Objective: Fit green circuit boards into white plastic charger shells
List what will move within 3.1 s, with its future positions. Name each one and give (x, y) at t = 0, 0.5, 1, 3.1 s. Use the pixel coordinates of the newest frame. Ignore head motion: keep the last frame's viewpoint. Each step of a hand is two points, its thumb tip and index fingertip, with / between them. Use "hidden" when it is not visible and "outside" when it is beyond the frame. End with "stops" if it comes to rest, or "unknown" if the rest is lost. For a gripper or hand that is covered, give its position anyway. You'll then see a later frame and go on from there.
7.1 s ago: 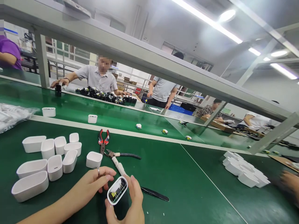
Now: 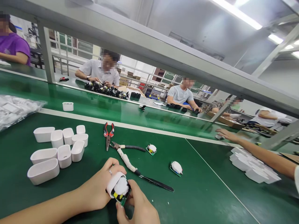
white charger shell: (115, 184) (114, 182) (122, 179) (127, 116)
green circuit board: hidden (117, 185) (122, 179) hidden
left hand: (110, 189)/(126, 178) (114, 195)/(125, 175) (113, 187)/(125, 163) unknown

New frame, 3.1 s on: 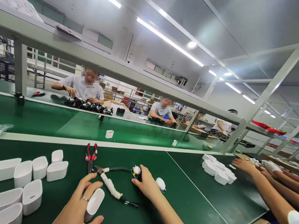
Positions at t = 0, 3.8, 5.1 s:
green circuit board: (136, 172) (101, 205) (100, 210)
right hand: (133, 180)/(138, 166) (109, 219)/(109, 188) (107, 222)/(110, 193)

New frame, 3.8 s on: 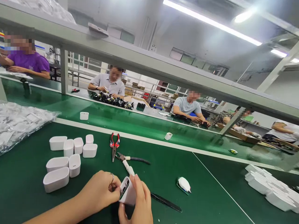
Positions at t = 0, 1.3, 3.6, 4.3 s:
white charger shell: (128, 191) (125, 193) (98, 121) (98, 121)
white charger shell: (90, 150) (90, 150) (123, 190) (123, 196)
green circuit board: (184, 185) (184, 185) (189, 195) (185, 199)
left hand: (118, 188)/(120, 196) (115, 187)/(114, 199) (115, 196)/(120, 199) (118, 210)/(128, 189)
right hand: (132, 205)/(132, 176) (130, 206)/(133, 180) (186, 205)/(184, 191) (182, 206)/(187, 196)

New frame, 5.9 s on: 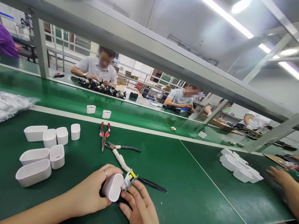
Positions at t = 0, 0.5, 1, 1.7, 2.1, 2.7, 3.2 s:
white charger shell: (113, 187) (113, 183) (113, 186) (115, 191) (118, 189) (123, 189) (119, 190)
green circuit board: (129, 179) (127, 186) (124, 193) (117, 191) (117, 191) (119, 187) (114, 189)
left hand: (106, 199)/(123, 179) (107, 196)/(122, 171) (108, 196)/(121, 178) (111, 209)/(124, 185) (114, 209)/(127, 179) (112, 189)/(124, 194) (109, 182)/(105, 194)

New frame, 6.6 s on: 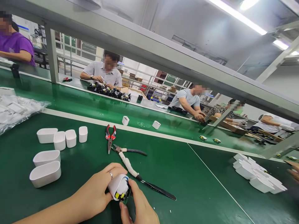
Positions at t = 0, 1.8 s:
white charger shell: (116, 185) (124, 193)
left hand: (108, 191)/(128, 176) (116, 186)/(113, 201)

